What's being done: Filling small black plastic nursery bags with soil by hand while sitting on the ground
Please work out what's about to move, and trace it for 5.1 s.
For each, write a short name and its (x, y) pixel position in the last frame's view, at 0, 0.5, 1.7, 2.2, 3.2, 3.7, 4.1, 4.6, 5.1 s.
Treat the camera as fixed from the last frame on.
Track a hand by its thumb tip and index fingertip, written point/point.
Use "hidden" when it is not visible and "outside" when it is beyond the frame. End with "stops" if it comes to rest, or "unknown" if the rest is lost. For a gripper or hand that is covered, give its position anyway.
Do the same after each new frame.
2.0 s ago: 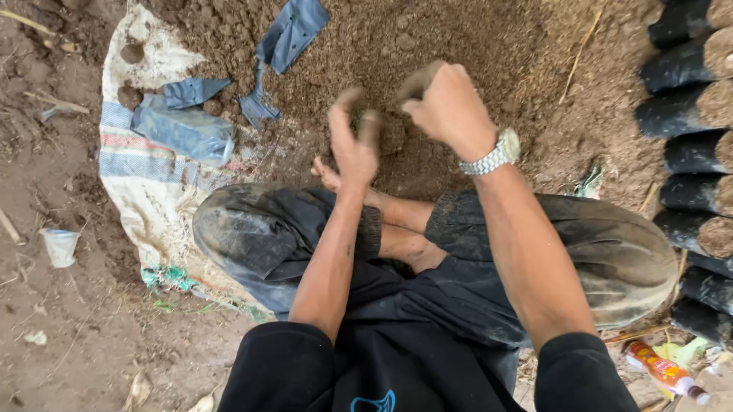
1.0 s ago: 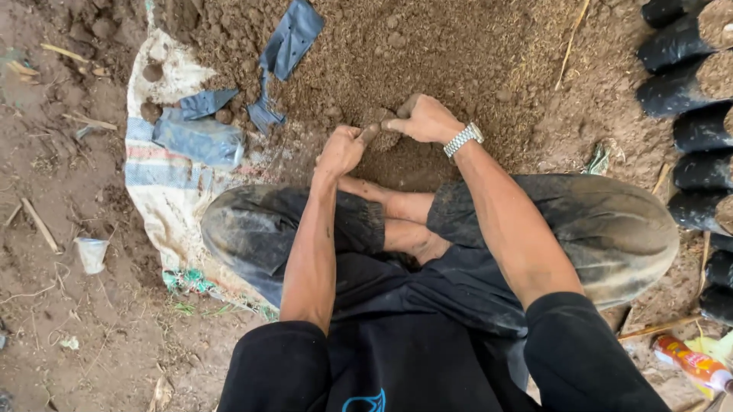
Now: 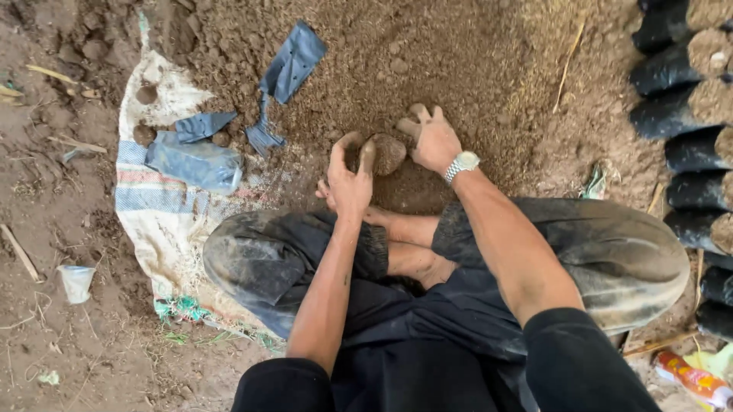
black plastic nursery bag: (385, 154) (383, 155) (384, 155) (384, 152) (389, 155) (422, 89) (724, 0) outside hidden
left hand: (367, 145)/(354, 135) (417, 175)/(353, 127) (376, 102)/(347, 65) (386, 124)/(355, 137) (401, 190)/(378, 123) (445, 116)/(419, 43) (463, 107)/(434, 127) (452, 117)/(447, 118) (304, 86)/(276, 50)
right hand: (413, 150)/(403, 129) (394, 145)/(385, 131) (414, 104)/(415, 107) (403, 129)/(418, 134) (413, 163)/(403, 138) (397, 113)/(440, 71) outside/(728, 12) outside (453, 54)/(461, 50)

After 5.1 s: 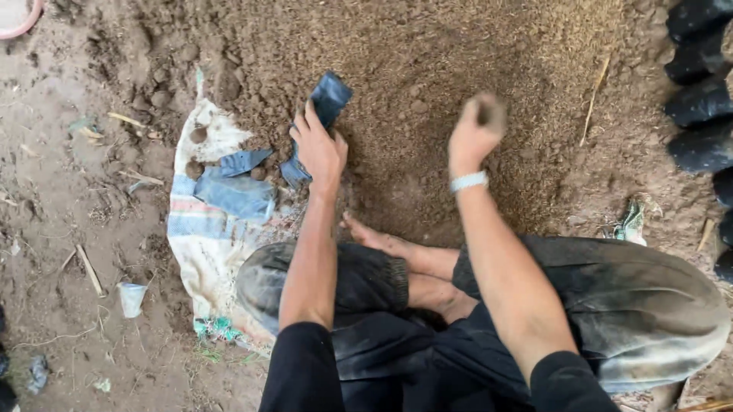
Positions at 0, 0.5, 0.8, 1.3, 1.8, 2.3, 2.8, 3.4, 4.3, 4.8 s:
black plastic nursery bag: (328, 101) (384, 144) (425, 131) (398, 180) (400, 147) (395, 166) (354, 154) (385, 166) (404, 181) (393, 156)
left hand: (329, 130)/(305, 101) (385, 155)/(386, 163) (398, 167)/(395, 174) (399, 153)/(403, 174) (371, 164)/(367, 129) (380, 154)/(385, 158) (332, 142)/(330, 146) (360, 155)/(363, 153) (371, 185)/(380, 158) (365, 174)/(377, 153)
right hand: (469, 98)/(477, 94) (402, 136)/(396, 139) (443, 125)/(443, 137) (400, 167)/(400, 173) (419, 150)/(424, 155) (402, 169)/(402, 172) (478, 149)/(445, 166) (449, 99)/(419, 103) (419, 134)/(389, 149) (407, 168)/(428, 167)

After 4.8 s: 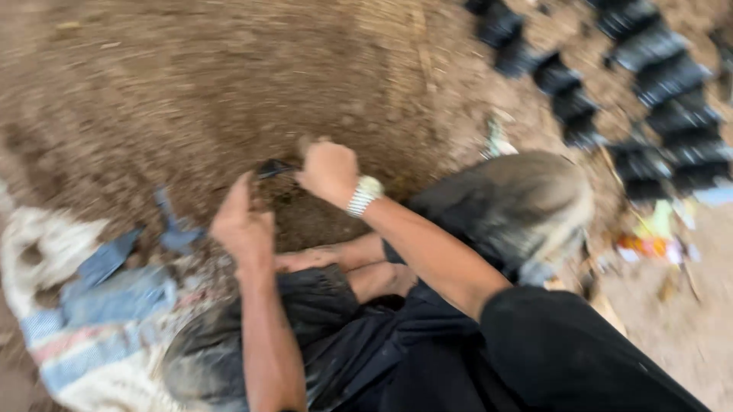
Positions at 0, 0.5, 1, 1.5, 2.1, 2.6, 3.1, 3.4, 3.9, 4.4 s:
black plastic nursery bag: (275, 171) (242, 192) (259, 185) (298, 191) (290, 198) (283, 201) (281, 192) (214, 191) (218, 194) (240, 188)
left hand: (256, 201)/(255, 175) (219, 179)/(215, 174) (242, 187)/(247, 178) (274, 181)/(276, 180) (264, 205)/(263, 181) (254, 198)/(238, 172) (255, 192)/(260, 186) (187, 200)/(188, 182) (190, 194)/(194, 182) (215, 189)/(214, 176)
right hand: (293, 175)/(313, 165) (323, 144)/(311, 150) (305, 131)/(273, 164) (278, 100)/(254, 102) (300, 191)/(290, 183) (294, 188)/(312, 158) (314, 209)/(336, 206) (271, 165)/(267, 158) (256, 204)/(266, 242) (311, 170)/(301, 193)

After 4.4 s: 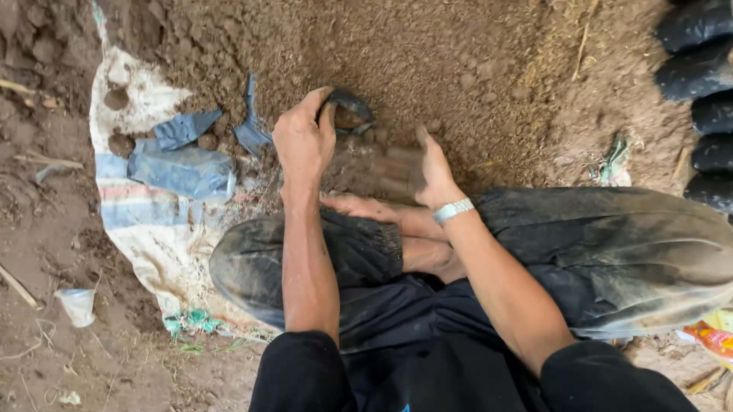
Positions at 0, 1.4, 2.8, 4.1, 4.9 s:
black plastic nursery bag: (348, 113) (384, 133) (404, 129) (389, 129) (393, 142)
left hand: (325, 104)/(328, 90) (375, 112)/(380, 103) (377, 119)/(382, 110) (361, 146)/(364, 122) (319, 92)/(318, 80)
right hand: (421, 121)/(394, 140) (466, 98)/(437, 111) (408, 60)/(432, 45) (408, 127)/(405, 109) (437, 62)/(445, 67)

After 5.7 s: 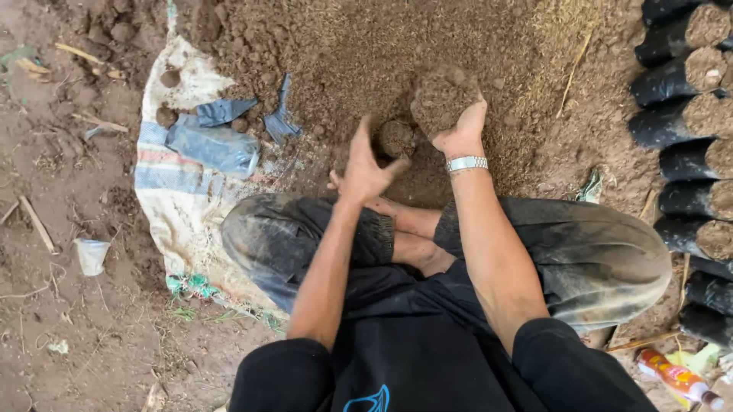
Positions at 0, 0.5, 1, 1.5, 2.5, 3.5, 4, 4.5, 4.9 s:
black plastic nursery bag: (395, 138) (395, 138) (399, 142) (401, 141) (398, 144) (370, 135) (398, 140) stops
left hand: (408, 159)/(372, 114) (369, 115)/(338, 86) (423, 164)/(380, 110) (421, 156)/(387, 108) (385, 145)/(377, 157) (372, 165)/(361, 113) (415, 161)/(390, 102) (421, 143)/(375, 120) (407, 149)/(384, 99)
right hand: (475, 85)/(440, 82) (471, 90)/(443, 81) (443, 96)/(428, 101) (397, 137)/(399, 134) (403, 138)/(416, 135) (448, 62)/(400, 72) (467, 31)/(431, 39) (431, 95)/(432, 103) (401, 124)/(401, 116)

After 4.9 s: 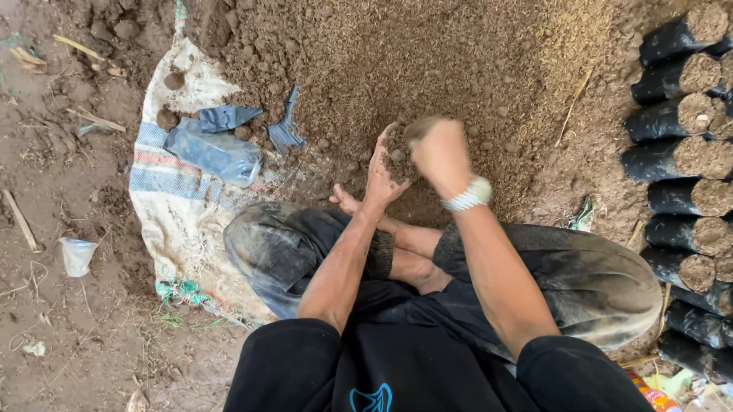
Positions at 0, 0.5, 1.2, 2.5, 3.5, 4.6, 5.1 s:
black plastic nursery bag: (401, 158) (417, 162) (398, 162) (426, 165) (408, 172) (536, 101) outside
left hand: (411, 170)/(392, 120) (417, 141)/(411, 138) (397, 156)/(381, 171) (442, 139)/(438, 98) (416, 192)/(421, 159) (539, 129)/(550, 52) (600, 184)/(603, 162)
right hand: (407, 145)/(407, 138) (434, 134)/(436, 129) (413, 160)/(425, 176) (449, 132)/(446, 132) (426, 136)/(458, 121) (510, 131)/(554, 87) (712, 196)/outside

